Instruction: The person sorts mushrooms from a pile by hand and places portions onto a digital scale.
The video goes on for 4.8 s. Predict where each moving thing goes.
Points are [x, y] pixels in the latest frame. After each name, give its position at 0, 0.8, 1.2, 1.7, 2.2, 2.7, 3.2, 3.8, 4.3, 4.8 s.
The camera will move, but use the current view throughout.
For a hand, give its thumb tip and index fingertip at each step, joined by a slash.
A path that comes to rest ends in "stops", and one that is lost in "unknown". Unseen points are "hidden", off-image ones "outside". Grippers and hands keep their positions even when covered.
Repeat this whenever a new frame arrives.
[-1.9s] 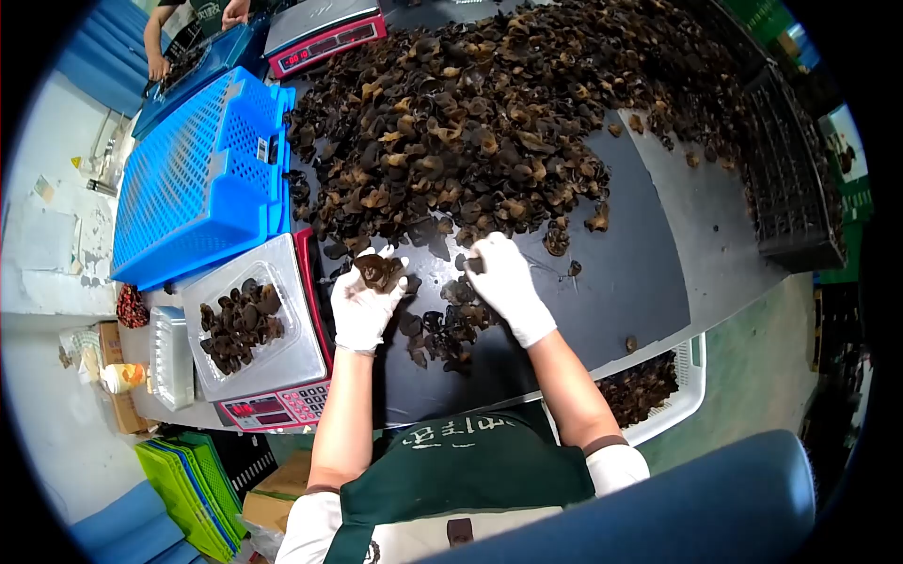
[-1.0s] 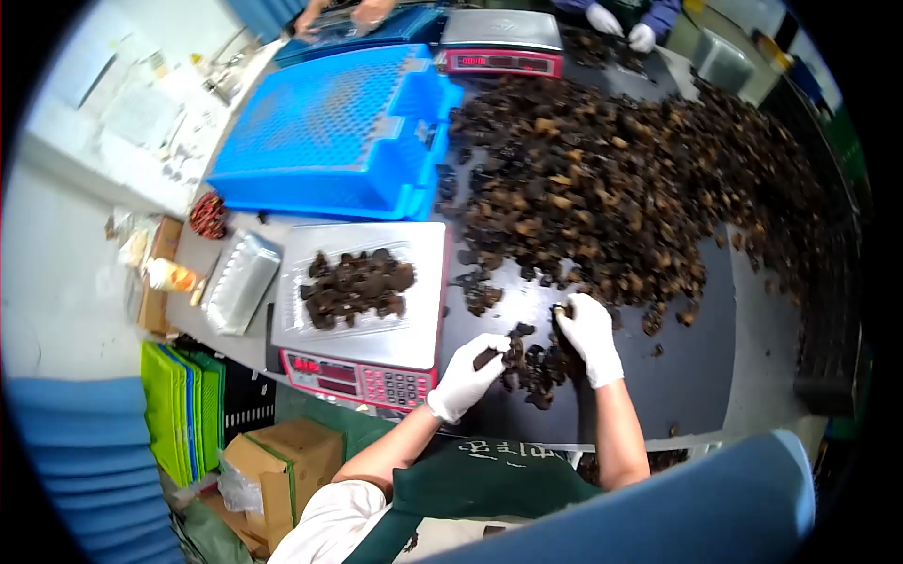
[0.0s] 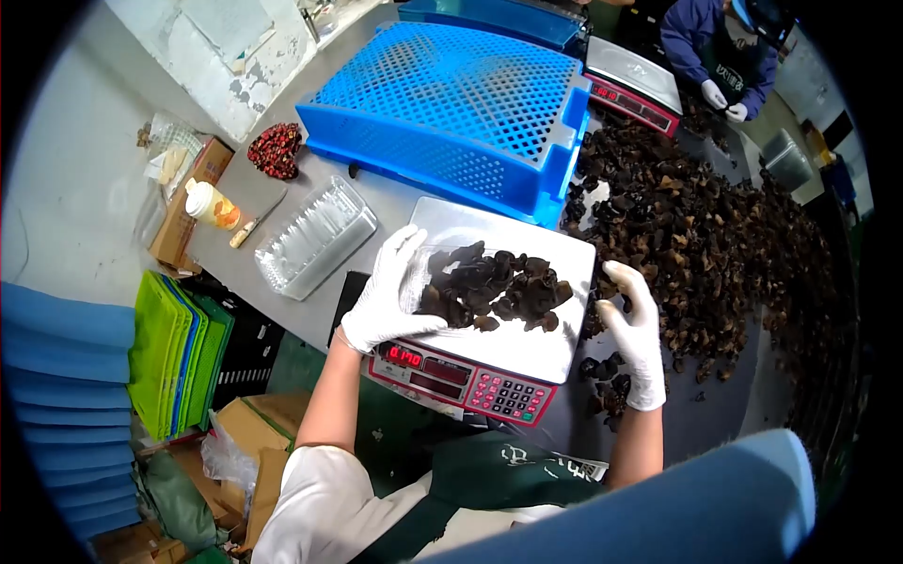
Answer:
clear plastic tray: [491, 289] [512, 300] [500, 298] [500, 298] [473, 292] [482, 294] [482, 294] [489, 293] [478, 222] [434, 94]
left hand: [442, 327]/[420, 233] [482, 329]/[494, 258] [454, 296]/[441, 243] [427, 288]/[418, 256] [409, 288]/[415, 264] [381, 289]/[379, 265] [478, 227]/[482, 208] [439, 284]/[440, 242] [395, 235]/[392, 211] [383, 121]/[370, 112]
right hand: [601, 307]/[607, 270] [591, 316]/[603, 294] [628, 340]/[625, 327] [581, 315]/[582, 308] [521, 313]/[517, 285] [570, 322]/[571, 313] [583, 293]/[589, 278] [560, 336]/[573, 313] [565, 235]/[564, 215] [528, 195]/[526, 182]

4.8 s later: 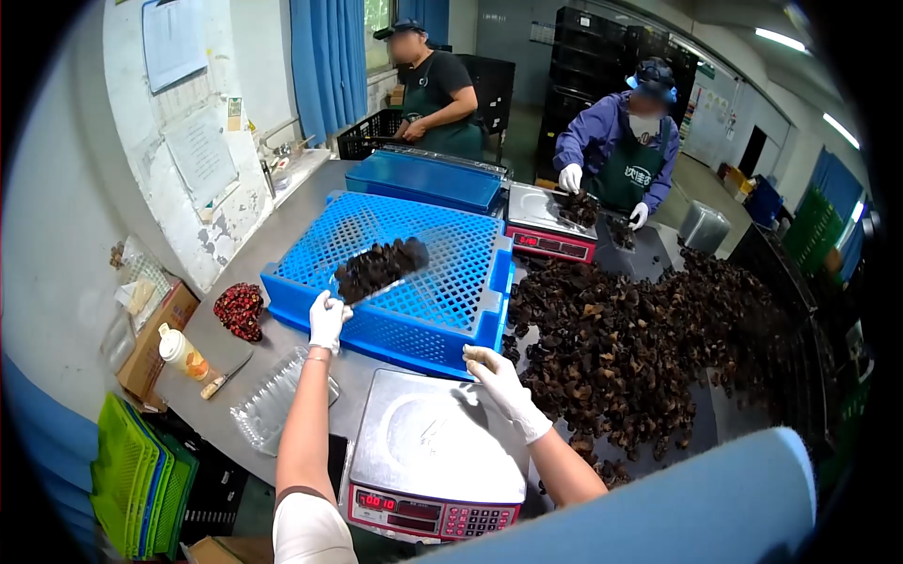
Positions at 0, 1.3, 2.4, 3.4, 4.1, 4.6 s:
clear plastic tray: [381, 271] [373, 225] stops
clear plastic tray: hidden [342, 408] [419, 442] stops
handful of dark mushrooms: hidden [599, 490] [619, 483] [646, 488] [577, 486] [383, 424]
left hand: [340, 299]/[328, 288] [354, 426]/[354, 422] [583, 471]/[586, 466] [607, 474]/[615, 457] [570, 480]/[572, 469] [385, 426]/[385, 410]
right hand: [466, 363]/[463, 350] [627, 508]/[634, 494] [614, 500]/[635, 471] [656, 474]/[653, 476] [591, 492]/[591, 485] [462, 447]/[460, 434]

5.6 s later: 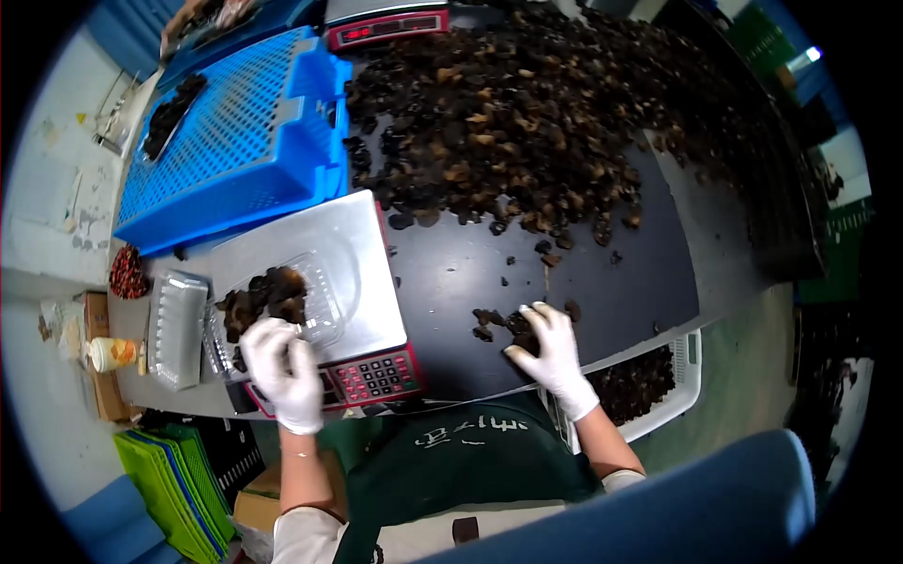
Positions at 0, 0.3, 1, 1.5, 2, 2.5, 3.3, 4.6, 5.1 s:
small metal snips: [594, 249] [594, 249] [594, 249] [581, 236] [588, 235] [597, 233] [597, 233] [597, 233] hidden
handful of dark mushrooms: hidden hidden hidden hidden [535, 240] [547, 265] [545, 268] [549, 268] [423, 344]
left hand: [301, 338]/[293, 327] [503, 346]/[507, 310] [509, 249]/[529, 256] [554, 290]/[561, 288] [510, 253]/[515, 246] [502, 243]/[499, 231] [534, 259]/[534, 247] [552, 263]/[543, 262] [421, 344]/[420, 324]
right hand: [516, 344]/[525, 310] [541, 349]/[542, 340] [649, 269]/[647, 266] [590, 263]/[598, 254] [564, 252]/[556, 235] [599, 250]/[598, 241] [591, 256]/[592, 254] [588, 274]/[593, 270] [548, 267]/[548, 247]

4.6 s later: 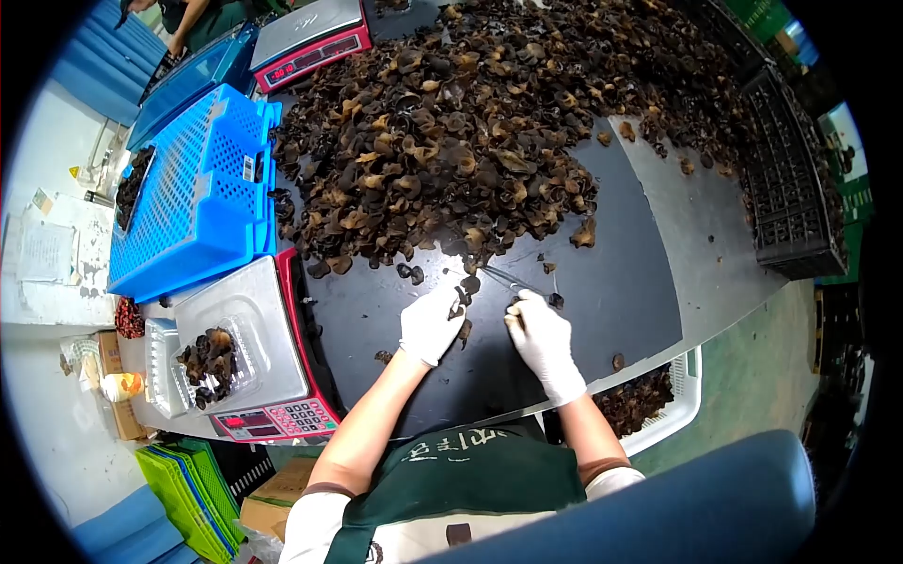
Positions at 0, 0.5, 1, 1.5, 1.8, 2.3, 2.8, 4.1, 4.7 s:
clear plastic tray: [217, 365] [217, 365] [211, 370] [222, 366] [233, 361] [225, 368] [236, 361] [246, 358] [246, 358]
handful of dark mushrooms: [459, 313] [303, 404] [187, 375] [193, 372] hidden hidden hidden hidden hidden
left hand: [462, 307]/[450, 307] [301, 405]/[300, 386] [200, 384]/[185, 370] [201, 415]/[165, 366] [224, 404]/[191, 345] [193, 414]/[168, 354] [215, 401]/[183, 353] [223, 437]/[217, 425] [187, 424]/[192, 419]
right hand: [509, 316]/[515, 311] [443, 319]/[444, 296] [198, 389]/[180, 365] [243, 392]/[216, 345] [223, 398]/[193, 351] [373, 286]/[369, 265] [400, 277]/[404, 257] [278, 389]/[273, 377] [383, 329]/[383, 325]

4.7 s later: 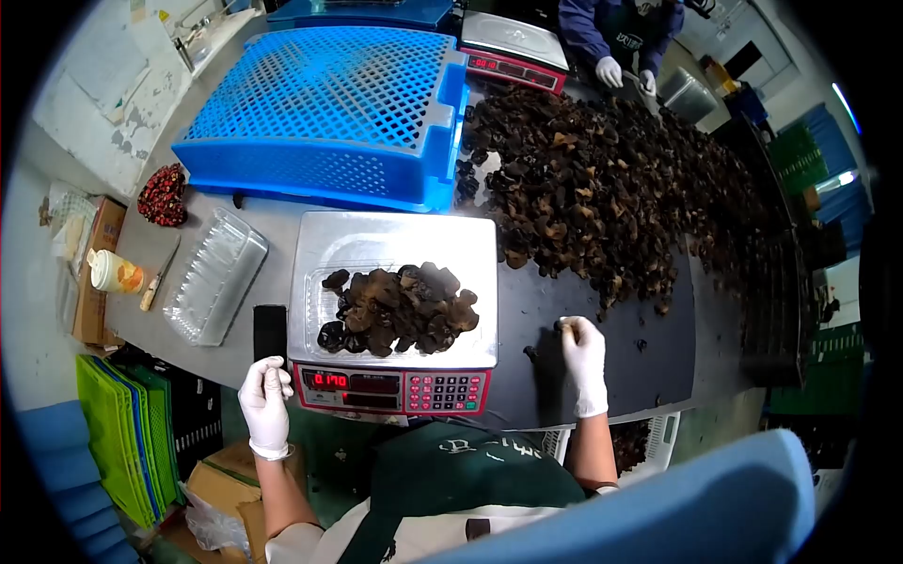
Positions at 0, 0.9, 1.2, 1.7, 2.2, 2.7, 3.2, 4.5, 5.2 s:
clear plastic tray: [395, 310] [395, 310] [395, 310] [361, 246] [317, 125] [322, 58] stops
clear plastic tray: hidden hidden hidden hidden hidden [220, 272] [212, 281] [259, 313] [375, 286]
left hand: [273, 366]/[282, 362] [282, 362]/[280, 352] [290, 336]/[285, 316] [274, 270]/[271, 251] [256, 165]/[246, 156] [222, 295]/[217, 289] [207, 303]/[205, 305] [325, 327]/[326, 323] [562, 347]/[563, 312]
right hand: [565, 326]/[564, 323] [513, 267]/[526, 254] [513, 287]/[508, 287] [450, 227]/[445, 207] [401, 137]/[401, 125] [595, 266]/[586, 252] [642, 377]/[639, 367] [524, 388]/[541, 362] [639, 351]/[655, 339]

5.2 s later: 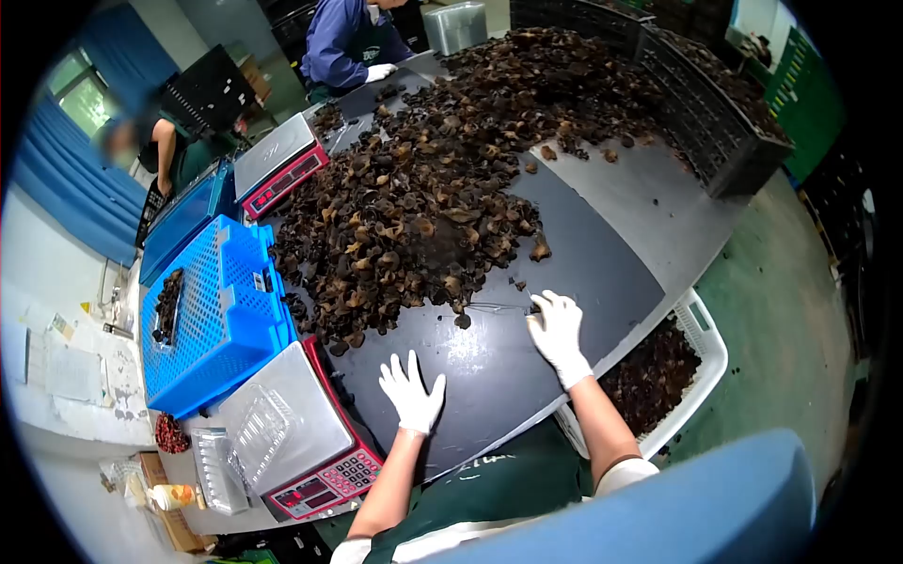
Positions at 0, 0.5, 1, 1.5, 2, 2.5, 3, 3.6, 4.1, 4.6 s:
large pile of dark mushrooms: [409, 219] [409, 219] [409, 219] [409, 219] [409, 219] [409, 219] [409, 219] [414, 229] [392, 217] [418, 253]
left hand: [441, 378]/[411, 353] [527, 350]/[528, 332] [593, 385]/[599, 356] [580, 317]/[590, 298] [627, 421]/[635, 411] [542, 365]/[542, 348] [326, 302]/[300, 308] [343, 236]/[339, 224] [394, 235]/[375, 204] [303, 289]/[282, 304]
right hand: [532, 319]/[537, 297] [523, 322]/[521, 320] [607, 298]/[599, 288] [640, 312]/[634, 303] [649, 308]/[644, 297] [577, 256]/[568, 244] [531, 175]/[529, 166] [436, 171]/[431, 153] [434, 238]/[406, 198] [518, 170]/[518, 159]

